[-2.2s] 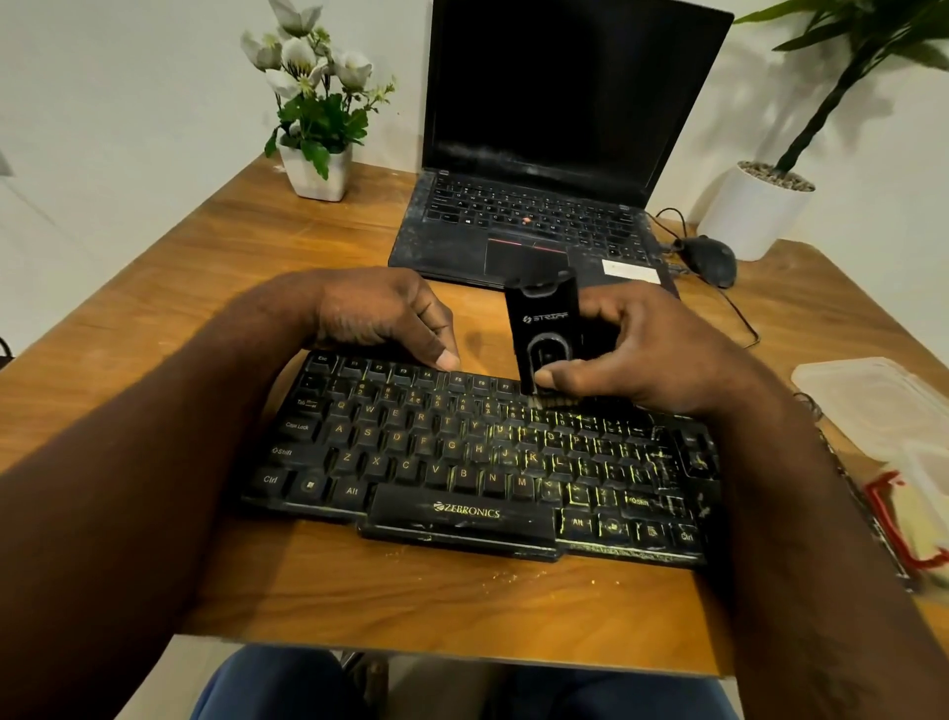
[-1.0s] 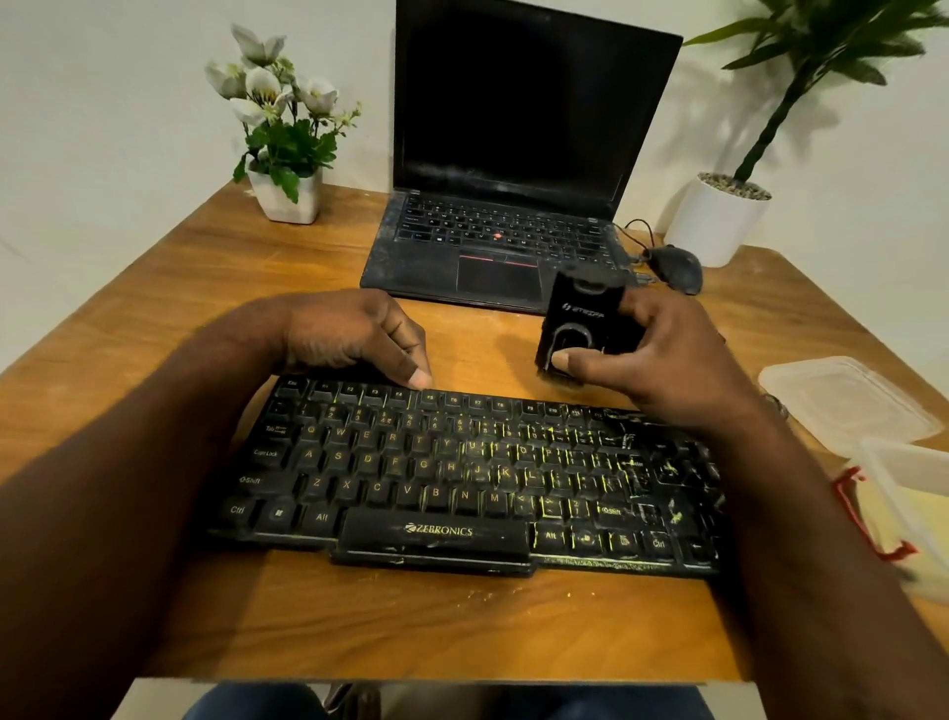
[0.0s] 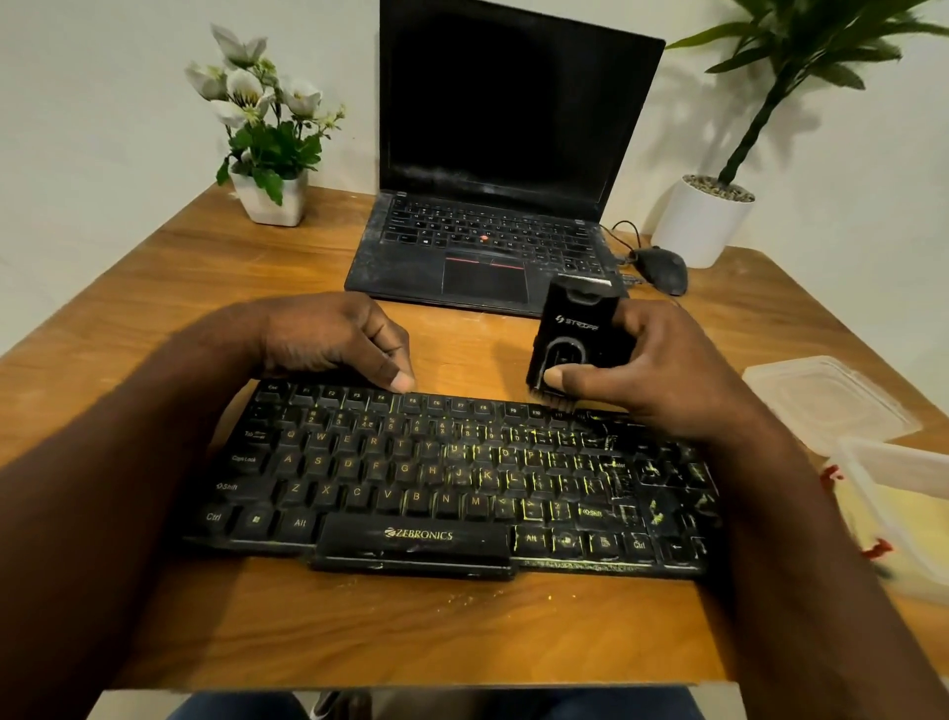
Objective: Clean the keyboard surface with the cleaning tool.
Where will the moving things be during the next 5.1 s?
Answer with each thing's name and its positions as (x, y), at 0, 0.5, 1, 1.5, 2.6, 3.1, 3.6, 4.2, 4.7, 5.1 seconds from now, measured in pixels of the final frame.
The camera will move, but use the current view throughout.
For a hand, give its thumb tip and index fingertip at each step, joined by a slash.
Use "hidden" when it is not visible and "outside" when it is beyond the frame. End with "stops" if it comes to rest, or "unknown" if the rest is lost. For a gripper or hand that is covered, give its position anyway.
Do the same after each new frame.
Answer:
black keyboard cleaning brush: (571, 340) (585, 338) (581, 356) (578, 341) (591, 356) (617, 342) (607, 348) (624, 354) (616, 348) (641, 348)
left hand: (413, 391)/(401, 398) (416, 391)/(414, 396) (519, 390)/(506, 407) (514, 396)/(506, 406) (520, 394)/(502, 408) (516, 393)/(499, 408) (511, 391)/(499, 407) (540, 401)/(529, 410) stops
right hand: (556, 380)/(563, 331) (565, 383)/(575, 322) (569, 401)/(572, 348) (560, 378)/(572, 309) (575, 398)/(582, 346) (594, 384)/(604, 333) (597, 390)/(593, 329) (610, 397)/(605, 329) (605, 388)/(605, 314) (624, 390)/(624, 328)

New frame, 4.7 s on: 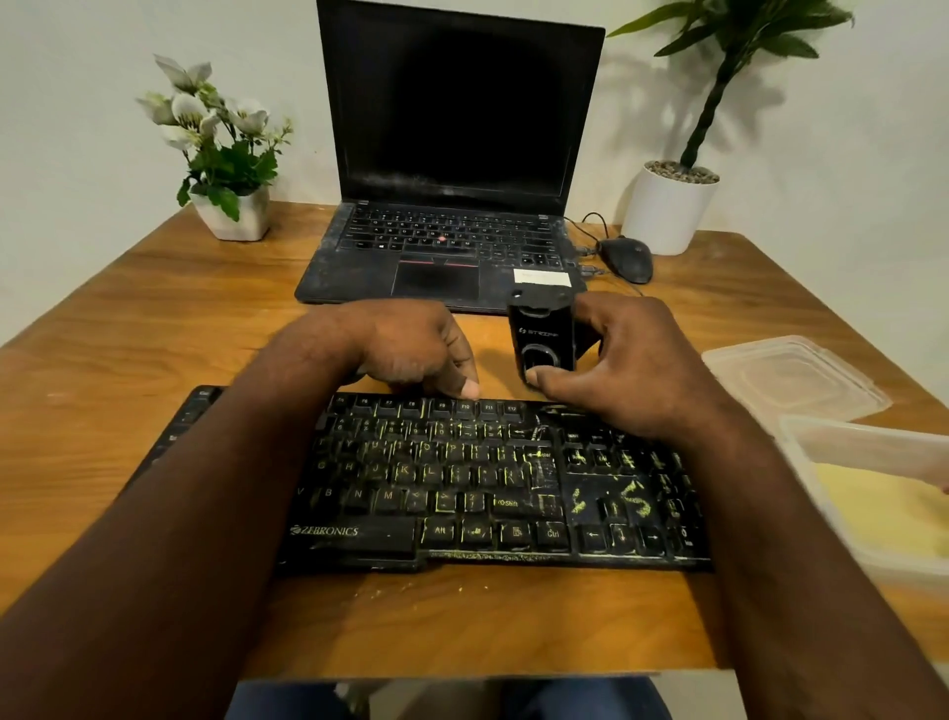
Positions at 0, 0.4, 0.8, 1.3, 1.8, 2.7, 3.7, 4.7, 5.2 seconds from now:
black keyboard cleaning brush: (543, 337) (567, 336) (562, 358) (572, 338) (588, 351) (557, 355) (555, 347) (558, 345) (574, 349)
black Zebronics keyboard: (418, 478) (418, 478) (416, 478) (415, 477) (419, 476) (413, 476) (360, 456) (346, 454) (345, 452)
left hand: (473, 393)/(464, 405) (474, 394)/(465, 404) (472, 392)/(464, 403) (473, 393)/(465, 407) (474, 390)/(465, 405) (536, 577)/(537, 385) (552, 489)/(514, 375) (499, 390)/(493, 402) (499, 388)/(496, 399)
right hand: (531, 378)/(532, 304) (550, 379)/(553, 316) (544, 397)/(546, 336) (551, 379)/(558, 320) (568, 390)/(579, 332) (545, 394)/(553, 335) (543, 375)/(553, 314) (541, 386)/(558, 316) (556, 381)/(571, 323)

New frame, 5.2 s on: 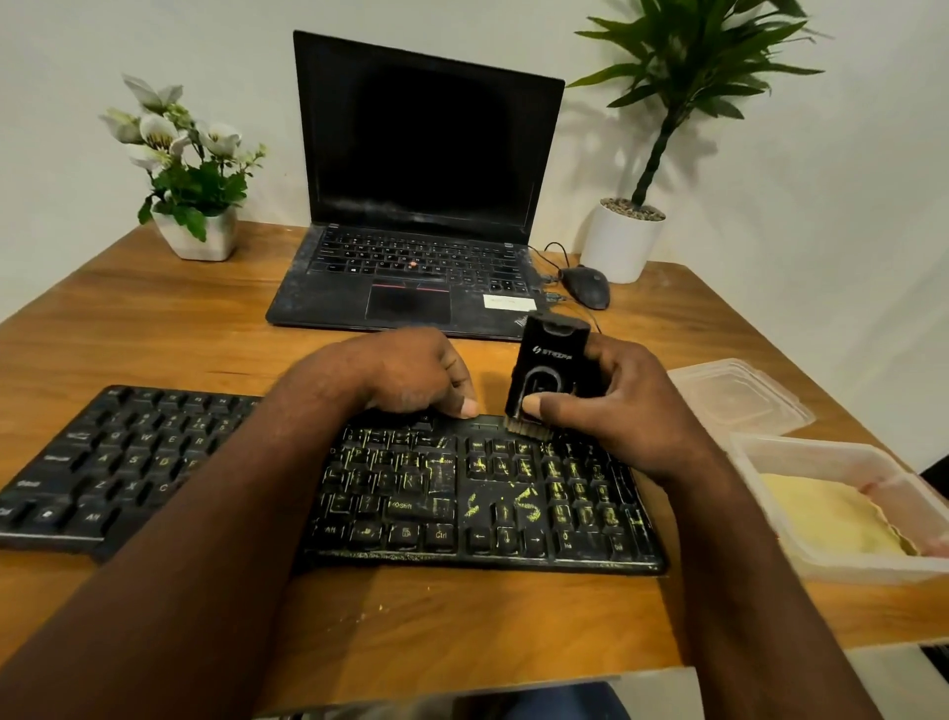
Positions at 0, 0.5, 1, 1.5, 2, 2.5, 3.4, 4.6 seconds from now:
black keyboard cleaning brush: (546, 373) (559, 368) (563, 362) (549, 371) (554, 377) (560, 363) (602, 376) (550, 392)
black Zebronics keyboard: (323, 477) (321, 477) (321, 476) (317, 475) (319, 476) (316, 476) (293, 481) (295, 479)
left hand: (475, 410)/(472, 420) (474, 408)/(468, 422) (476, 409)/(472, 419) (474, 409)/(470, 422) (475, 409)/(472, 421) (475, 410)/(472, 422) (445, 412)/(445, 424) (449, 410)/(459, 418)
right hand: (529, 403)/(542, 348) (542, 410)/(549, 347) (542, 399)/(562, 337) (531, 407)/(545, 349) (536, 413)/(548, 355) (537, 400)/(556, 340) (584, 395)/(601, 355) (545, 422)/(560, 372)

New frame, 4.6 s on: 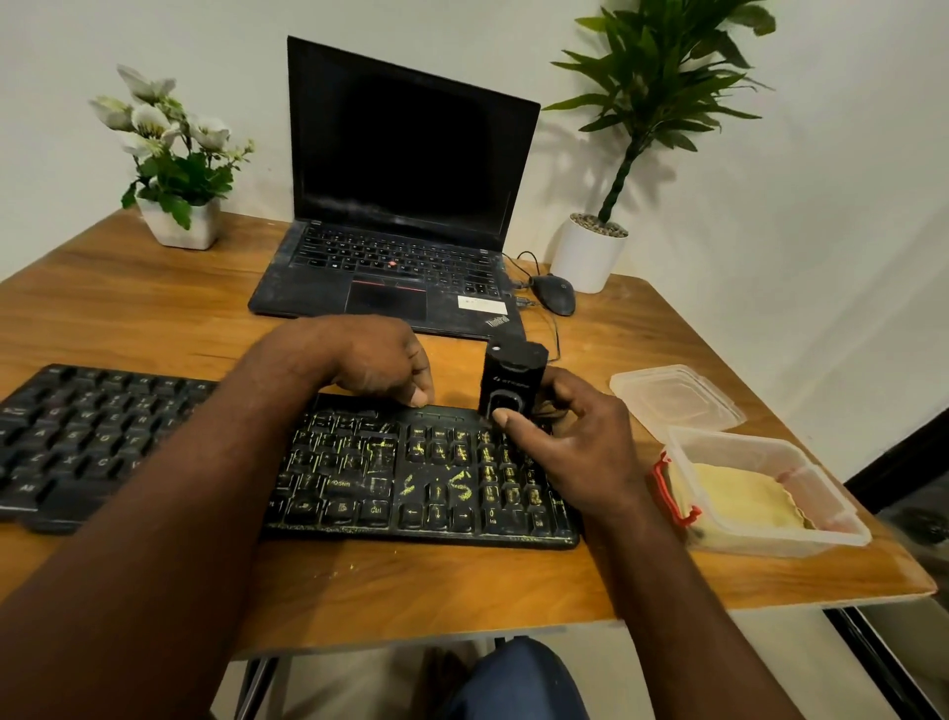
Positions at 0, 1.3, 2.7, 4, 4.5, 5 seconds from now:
black keyboard cleaning brush: (512, 383) (553, 364) (509, 384) (586, 393) (611, 461) (595, 413)
left hand: (420, 398)/(430, 405) (480, 406)/(480, 412) stops
right hand: (506, 409)/(522, 366) (538, 391)/(554, 365) (503, 414)/(516, 380) (560, 415)/(579, 396) (574, 492)/(595, 466) (568, 431)/(583, 414)

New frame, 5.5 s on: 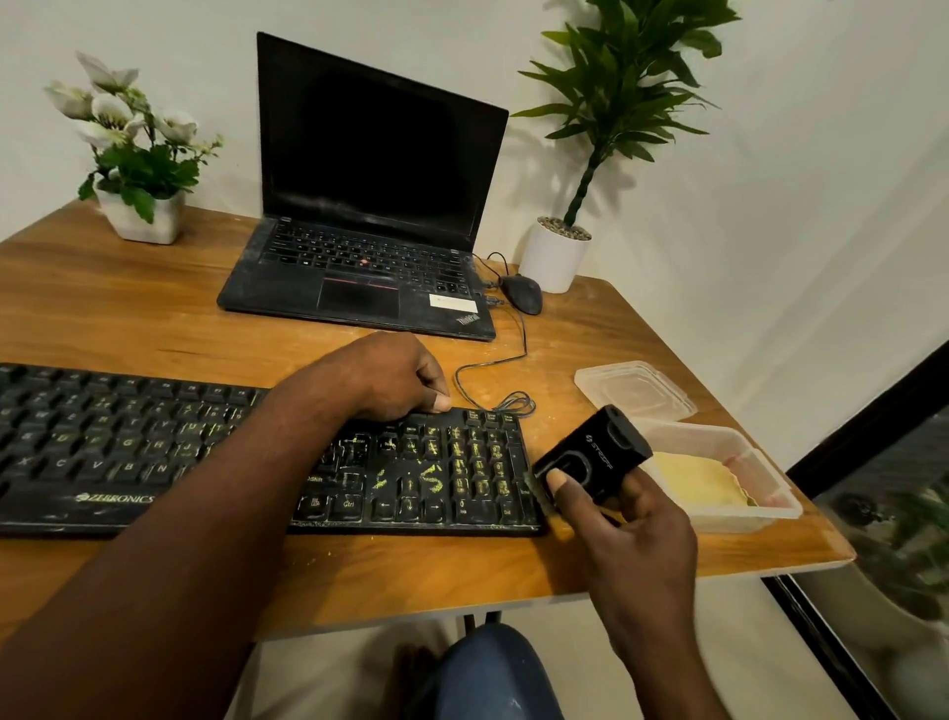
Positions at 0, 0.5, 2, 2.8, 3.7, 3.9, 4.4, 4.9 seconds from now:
black keyboard cleaning brush: (589, 459) (579, 461) (585, 464) (561, 511) (507, 528) (542, 524) (332, 563) (199, 597)
black Zebronics keyboard: (233, 454) (237, 454) (237, 453) (240, 456) (243, 503) (247, 503) (247, 489) (233, 500)
left hand: (448, 401)/(448, 405) (448, 403)/(447, 405) (447, 401)/(448, 405) (444, 401)/(442, 404) (352, 564)/(314, 438) (214, 515)/(167, 406) outside outside
right hand: (557, 486)/(572, 459) (545, 486)/(566, 458) (558, 470)/(577, 459) (524, 539)/(551, 516) (471, 544)/(500, 523) (501, 539)/(532, 520) (281, 595)/(330, 560) (141, 628)/(188, 590)

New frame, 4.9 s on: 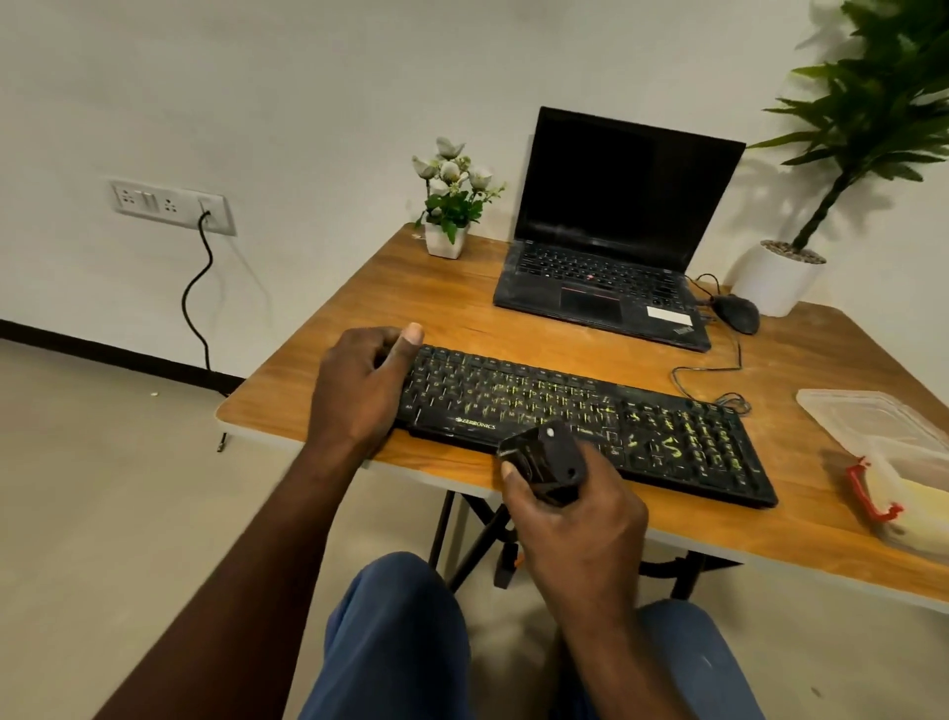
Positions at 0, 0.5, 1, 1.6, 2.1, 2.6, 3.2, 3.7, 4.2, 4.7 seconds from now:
black keyboard cleaning brush: (541, 459) (483, 440) (392, 402) (505, 435) (555, 411) (590, 391) (585, 387) (547, 389) (490, 383) (442, 372)
black Zebronics keyboard: (541, 417) (539, 415) (548, 416) (562, 420) (567, 414) stops
left hand: (412, 322)/(414, 342) (367, 304)/(394, 322) (328, 299)/(379, 319) (416, 322)/(411, 320) (425, 324)/(415, 323) (429, 329)/(413, 323) (426, 332)/(414, 324) (415, 325)/(418, 326) (415, 325)/(420, 330) (411, 328)/(425, 347)
right hand: (511, 467)/(536, 453) (451, 452)/(474, 440) (364, 416)/(388, 395) (470, 450)/(494, 432) (518, 427)/(548, 401) (562, 409)/(592, 386) (558, 405)/(589, 381) (525, 409)/(552, 386) (469, 404)/(494, 374) (424, 390)/(444, 357)

